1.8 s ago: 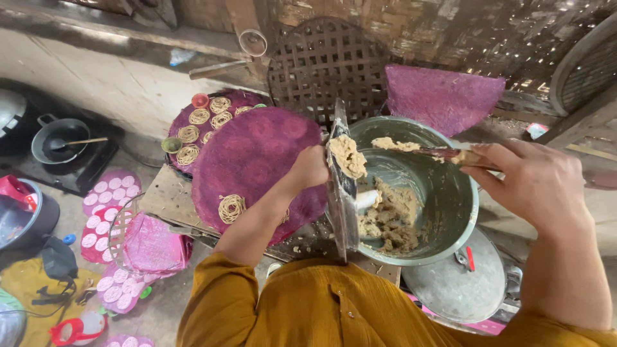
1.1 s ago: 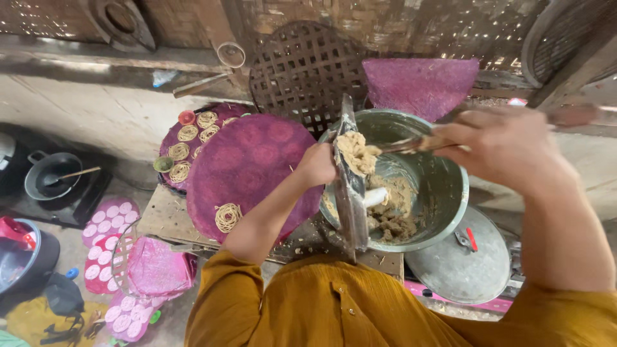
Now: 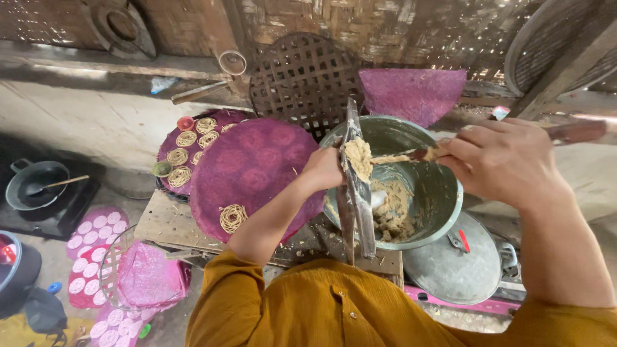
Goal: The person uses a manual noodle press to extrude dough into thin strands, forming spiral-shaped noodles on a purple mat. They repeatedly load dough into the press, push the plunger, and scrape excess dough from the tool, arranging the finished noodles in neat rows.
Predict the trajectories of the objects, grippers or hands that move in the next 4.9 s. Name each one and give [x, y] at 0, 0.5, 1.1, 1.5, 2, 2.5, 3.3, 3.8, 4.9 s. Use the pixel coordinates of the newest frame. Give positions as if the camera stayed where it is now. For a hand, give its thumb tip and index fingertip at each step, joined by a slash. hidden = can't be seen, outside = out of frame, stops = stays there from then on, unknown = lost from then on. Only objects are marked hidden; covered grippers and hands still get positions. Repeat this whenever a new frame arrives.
dark noodle press barrel with two handles: [356, 169] [355, 157] [366, 155] [384, 154] [368, 153] [324, 142] [325, 198] [303, 172] [154, 304]
wooden press plunger with white peg: [353, 204] [361, 198] [376, 193] [391, 198] [380, 204] [365, 200] [368, 185] [347, 162] [156, 274]
long wooden spatula: [472, 147] [481, 150] [429, 179] [436, 173] [427, 183] [427, 205] [426, 239] stops
small spiral noodle coil: [233, 218] [233, 218] [233, 218] [233, 218] [233, 218] [233, 218] [233, 218] hidden [258, 232]
left hand: [348, 176]/[342, 165] [356, 165]/[349, 155] [364, 158]/[356, 149] [376, 165]/[370, 155] [373, 165]/[375, 147] [348, 164]/[357, 140] [330, 200]/[326, 171] [302, 187]/[292, 176] [195, 255]/[183, 252]
right hand: [437, 154]/[445, 149] [462, 151]/[478, 144] [417, 181]/[429, 175] [428, 172]/[440, 167] [432, 188]/[437, 181] [398, 213]/[399, 196] [390, 174]/[363, 176] [342, 194]/[353, 138] [267, 235]/[261, 221]

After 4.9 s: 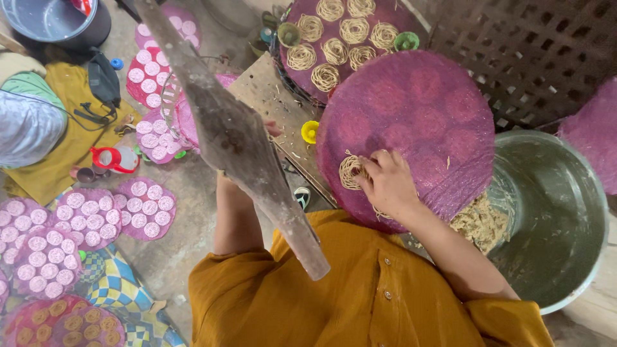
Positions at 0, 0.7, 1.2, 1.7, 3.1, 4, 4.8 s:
dark noodle press barrel with two handles: [224, 166] [242, 175] [253, 171] [413, 138] [389, 164] [399, 159] [380, 106]
wooden press plunger with white peg: [236, 140] [259, 140] [272, 137] [464, 151] [429, 161] [434, 162] [406, 99]
small spiral noodle coil: [353, 172] [348, 173] [507, 227] hidden hidden hidden hidden
left hand: [278, 146]/[266, 133] [295, 140]/[281, 126] [299, 144]/[285, 124] [408, 167]/[425, 133] [325, 18]/[362, 47] [335, 34]/[390, 34] outside
right hand: [357, 179]/[361, 160] [347, 177]/[341, 170] [492, 230]/[494, 216] [476, 244]/[452, 186] [463, 229]/[437, 218] [480, 224]/[450, 207] [449, 145]/[436, 158]

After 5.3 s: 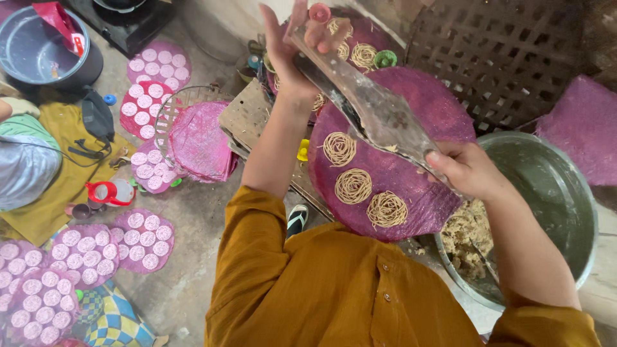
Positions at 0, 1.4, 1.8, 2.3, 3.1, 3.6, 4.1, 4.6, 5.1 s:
dark noodle press barrel with two handles: [362, 120] [401, 140] [392, 148] [375, 146] [456, 163] [516, 238] [467, 203] [461, 179] [431, 183]
wooden press plunger with white peg: [389, 118] [425, 140] [417, 150] [400, 148] [478, 168] [558, 280] [604, 264] [517, 204] [493, 219]
long wooden spatula: [485, 262] [485, 262] [485, 262] [485, 262] [485, 262] [485, 262] [485, 262] [465, 248] [499, 256]
left hand: [260, 10]/outside [339, 29]/[382, 12] [327, 28]/[376, 10] [307, 27]/[356, 10] [452, 186]/[439, 176] [497, 234]/[494, 230] [467, 218]/[478, 195] [476, 196]/[489, 165] [454, 205]/[467, 178]
right hand: [429, 156]/[423, 167] [462, 174]/[453, 185] [452, 186]/[446, 185] [431, 184]/[429, 178] [495, 222]/[467, 219] [535, 274]/[558, 272] outside [449, 254]/[457, 250] [472, 247]/[474, 243]

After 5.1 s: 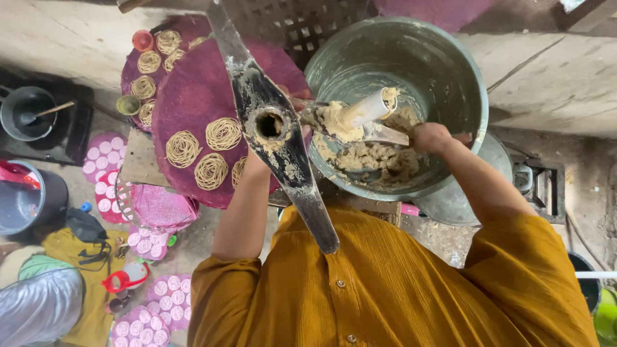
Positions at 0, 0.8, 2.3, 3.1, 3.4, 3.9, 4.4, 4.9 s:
dark noodle press barrel with two handles: [270, 125] [281, 135] [375, 94] [361, 77] [382, 84] [379, 81] [370, 77] [386, 83]
wooden press plunger with white peg: [345, 120] [354, 129] [400, 118] [396, 114] [409, 116] [406, 117] [398, 107] [384, 126]
long wooden spatula: [434, 140] [438, 143] [508, 73] [492, 46] [493, 36] [531, 35] [528, 47] [498, 64]
left hand: [309, 130]/[294, 102] [317, 140]/[303, 110] [377, 107]/[371, 79] [365, 82]/[360, 55] [383, 91]/[379, 72] [378, 84]/[372, 73] [375, 79]/[366, 68] [382, 93]/[375, 81]
right hand: [411, 147]/[414, 142] [409, 154]/[398, 144] [524, 89]/[514, 65] [499, 50]/[515, 25] [430, 76]/[434, 63] [498, 48]/[520, 34] [501, 45]/[528, 40] [428, 88]/[426, 83]

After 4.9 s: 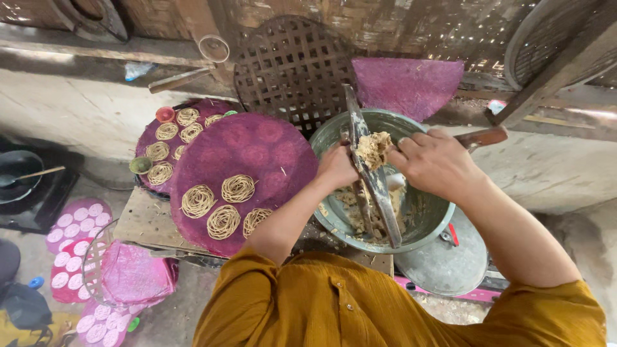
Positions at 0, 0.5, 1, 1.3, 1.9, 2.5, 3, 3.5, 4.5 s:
dark noodle press barrel with two handles: [368, 159] [343, 151] [369, 162] [354, 148] [366, 155] [345, 140] [350, 140] [358, 143] [316, 125]
wooden press plunger with white peg: [368, 193] [369, 187] [374, 188] [376, 176] [376, 181] [375, 170] [378, 172] [384, 175] [363, 177]
long wooden spatula: [448, 144] [459, 144] [460, 133] [469, 126] [429, 138] [454, 134] [434, 162] [426, 156] [454, 167]
left hand: [366, 166]/[359, 158] [355, 148]/[347, 123] [371, 164]/[366, 147] [356, 153]/[348, 142] [369, 159]/[362, 144] [352, 143]/[346, 126] [358, 144]/[354, 130] [361, 151]/[355, 135] [331, 149]/[342, 124]
right hand: [403, 159]/[402, 156] [437, 150]/[449, 141] [413, 151]/[423, 149] [438, 145]/[442, 124] [406, 146]/[426, 144] [442, 139]/[459, 128] [426, 163]/[436, 156] [415, 160]/[425, 153] [448, 177]/[453, 170]

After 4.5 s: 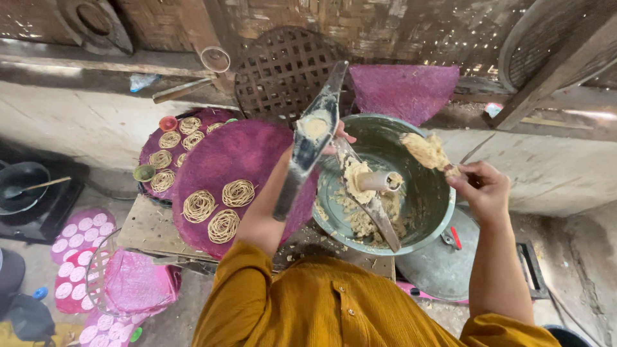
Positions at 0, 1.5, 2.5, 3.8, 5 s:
dark noodle press barrel with two handles: [314, 131] [312, 144] [310, 146] [262, 147] [287, 173]
wooden press plunger with white peg: [362, 181] [364, 131] [356, 126] [329, 161] [306, 162]
long wooden spatula: [453, 171] [398, 190] [403, 195] [430, 212] hidden
left hand: [330, 154]/[340, 129] [342, 141]/[325, 111] [308, 124]/[312, 104] [297, 150]/[290, 137] [289, 190]/[285, 174]
right hand: [447, 180]/[452, 173] [396, 200]/[402, 199] [400, 201]/[411, 198] [419, 210]/[430, 209] [307, 217]/[323, 160]

